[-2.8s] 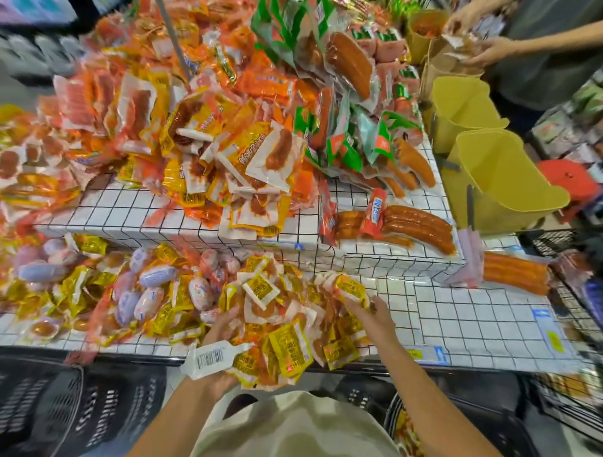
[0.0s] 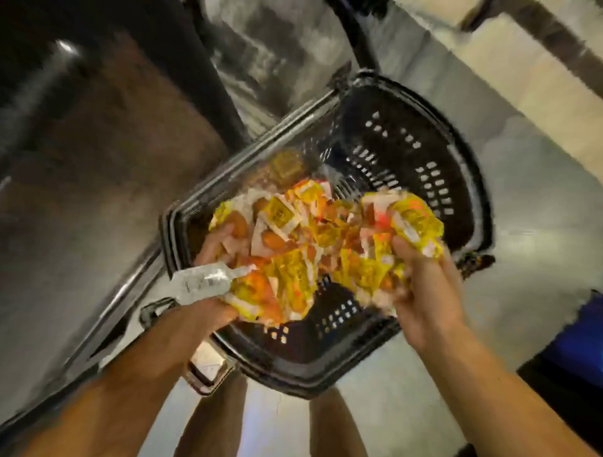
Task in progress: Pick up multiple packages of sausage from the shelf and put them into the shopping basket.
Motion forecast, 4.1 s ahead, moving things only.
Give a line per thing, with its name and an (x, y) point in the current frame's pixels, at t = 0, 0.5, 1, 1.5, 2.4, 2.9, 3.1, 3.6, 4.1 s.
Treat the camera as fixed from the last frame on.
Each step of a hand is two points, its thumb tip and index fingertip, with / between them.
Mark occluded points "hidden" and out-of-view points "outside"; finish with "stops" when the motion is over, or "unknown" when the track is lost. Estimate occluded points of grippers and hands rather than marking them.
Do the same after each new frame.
net bag of yellow sausage packets with white barcode tag: hidden hidden (313, 232) (297, 231) (297, 231) (297, 231) (297, 231) hidden hidden
net bag of yellow sausage packets: (391, 247) (358, 221) (362, 211) (352, 207) (352, 207) (352, 207) (352, 207) hidden hidden
right hand: (390, 240)/(395, 223) (354, 233)/(369, 228) (360, 231)/(377, 229) (365, 242)/(379, 232) unknown

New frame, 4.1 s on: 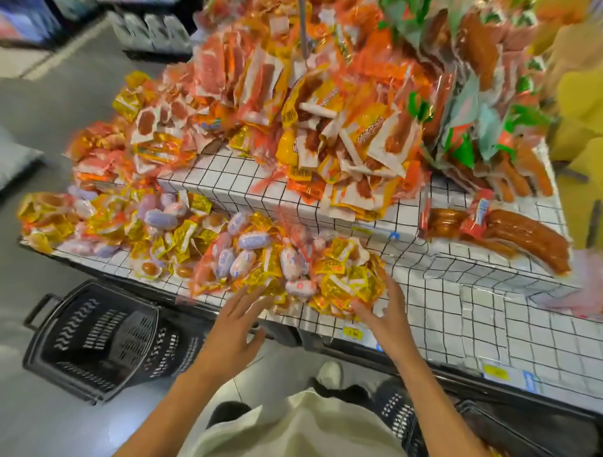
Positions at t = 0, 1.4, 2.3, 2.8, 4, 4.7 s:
net bag of yellow sausage packets: (347, 275) (309, 267) (255, 266) (270, 273) (308, 295) (324, 309)
net bag of yellow sausage packets: hidden hidden (351, 290) (348, 288) (427, 336) (445, 412)
left hand: (263, 329)/(273, 298) (258, 244)/(289, 259) (234, 252)/(246, 249) (235, 241)/(248, 244) (275, 233)/(303, 255) (322, 278)/(330, 290)
right hand: (352, 303)/(378, 272) (296, 256)/(312, 229) (352, 286)/(389, 278) (343, 282)/(351, 281) (434, 339)/(441, 342) (453, 415)/(457, 417)

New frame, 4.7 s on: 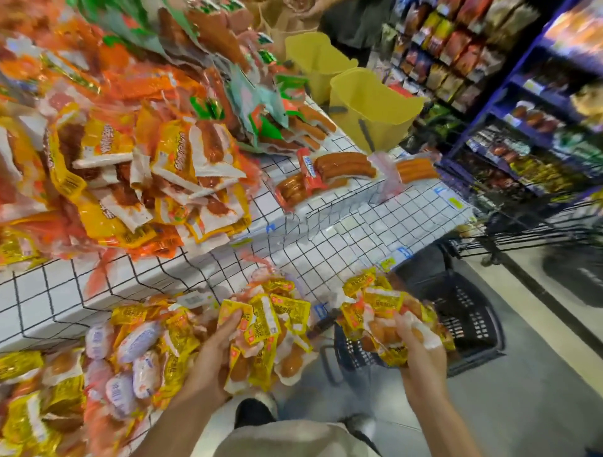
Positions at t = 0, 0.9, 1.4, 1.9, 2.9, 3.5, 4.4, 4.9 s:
net bag of yellow sausage packets: (266, 335) (462, 342) (458, 308) (425, 322) (399, 322) (398, 326) (398, 326) hidden
net bag of yellow sausage packets: (391, 318) (584, 406) (548, 380) (458, 344) (420, 341) (419, 343) (419, 343) hidden
left hand: (244, 313)/(259, 315) (477, 317)/(472, 324) (463, 286)/(469, 294) (429, 310)/(437, 302) (400, 325)/(395, 318) (447, 310)/(448, 298) (474, 373)/(460, 344) (387, 436)/(368, 404)
right hand: (398, 317)/(397, 313) outside (559, 378)/(567, 377) (463, 343)/(470, 343) (415, 345)/(419, 346) (487, 340)/(487, 333) (537, 360)/(527, 332) (459, 367)/(443, 334)

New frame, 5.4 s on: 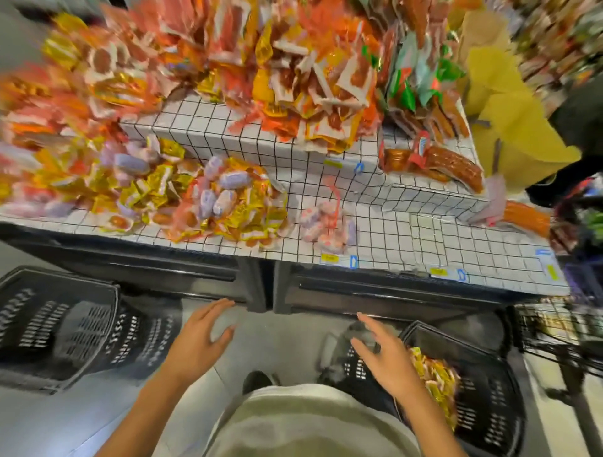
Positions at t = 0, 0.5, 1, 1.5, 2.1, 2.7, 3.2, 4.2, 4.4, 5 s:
red net bag of pink and lilac mini sausages: (327, 226) (327, 226) (321, 224) (312, 211) (322, 200) (285, 156) (112, 220) outside outside (81, 323)
red net bag of lilac and pink mini sausages: (219, 188) (219, 188) (219, 188) (221, 188) (221, 169) (202, 164) (23, 327) outside outside (66, 346)
left hand: (233, 329)/(232, 304) (255, 268)/(254, 248) (251, 236)/(250, 221) (207, 174)/(197, 178) (197, 134)/(209, 135) (148, 110)/(167, 112) outside outside outside (47, 348)/(50, 344)
right hand: (352, 342)/(357, 315) (340, 247)/(340, 230) (334, 220)/(330, 221) (324, 198)/(317, 196) (340, 172)/(332, 179) (293, 113)/(286, 123) (85, 163)/(75, 170) outside outside (75, 313)/(72, 315)

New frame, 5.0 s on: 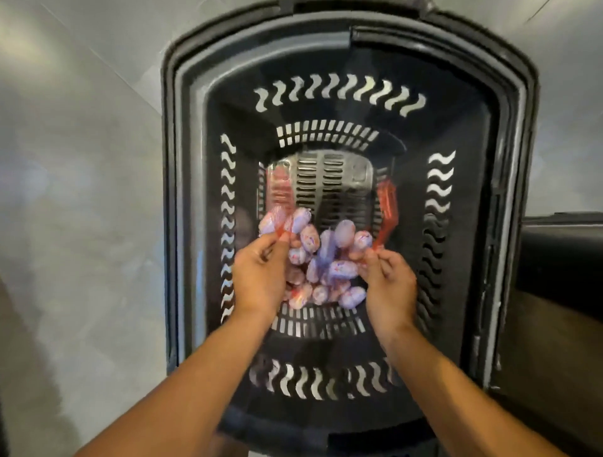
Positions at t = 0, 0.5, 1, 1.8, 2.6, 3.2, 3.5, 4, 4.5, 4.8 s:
left hand: (284, 237)/(294, 237) (295, 277)/(299, 260) (207, 437)/(239, 343) unknown
right hand: (371, 252)/(367, 254) (337, 292)/(343, 268) (345, 448)/(359, 355) unknown

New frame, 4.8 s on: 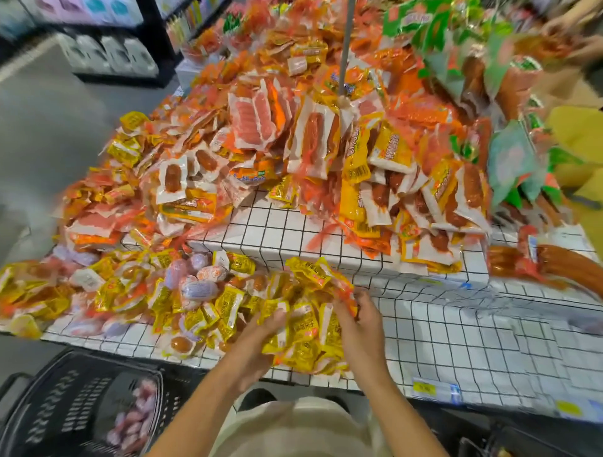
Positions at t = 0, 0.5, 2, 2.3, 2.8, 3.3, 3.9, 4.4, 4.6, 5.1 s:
net bag of yellow sausage packets: (306, 316) (256, 319) (272, 321) (301, 330) (439, 438) outside outside outside (481, 455) (467, 453)
net bag of yellow sausage packets: hidden (329, 328) (375, 351) (438, 426) outside outside outside outside outside outside
left hand: (293, 318)/(295, 301) (245, 326)/(251, 313) (255, 321)/(253, 297) (309, 359)/(293, 318) outside outside outside outside outside outside
right hand: (333, 294)/(333, 294) (339, 319)/(359, 301) (414, 344)/(415, 339) (490, 443)/(490, 428) outside outside outside outside outside outside

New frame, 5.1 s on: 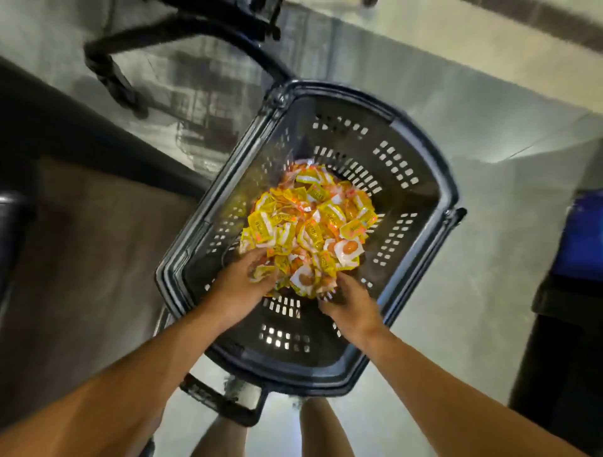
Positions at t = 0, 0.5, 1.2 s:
right hand: (316, 302)/(326, 276) outside unknown

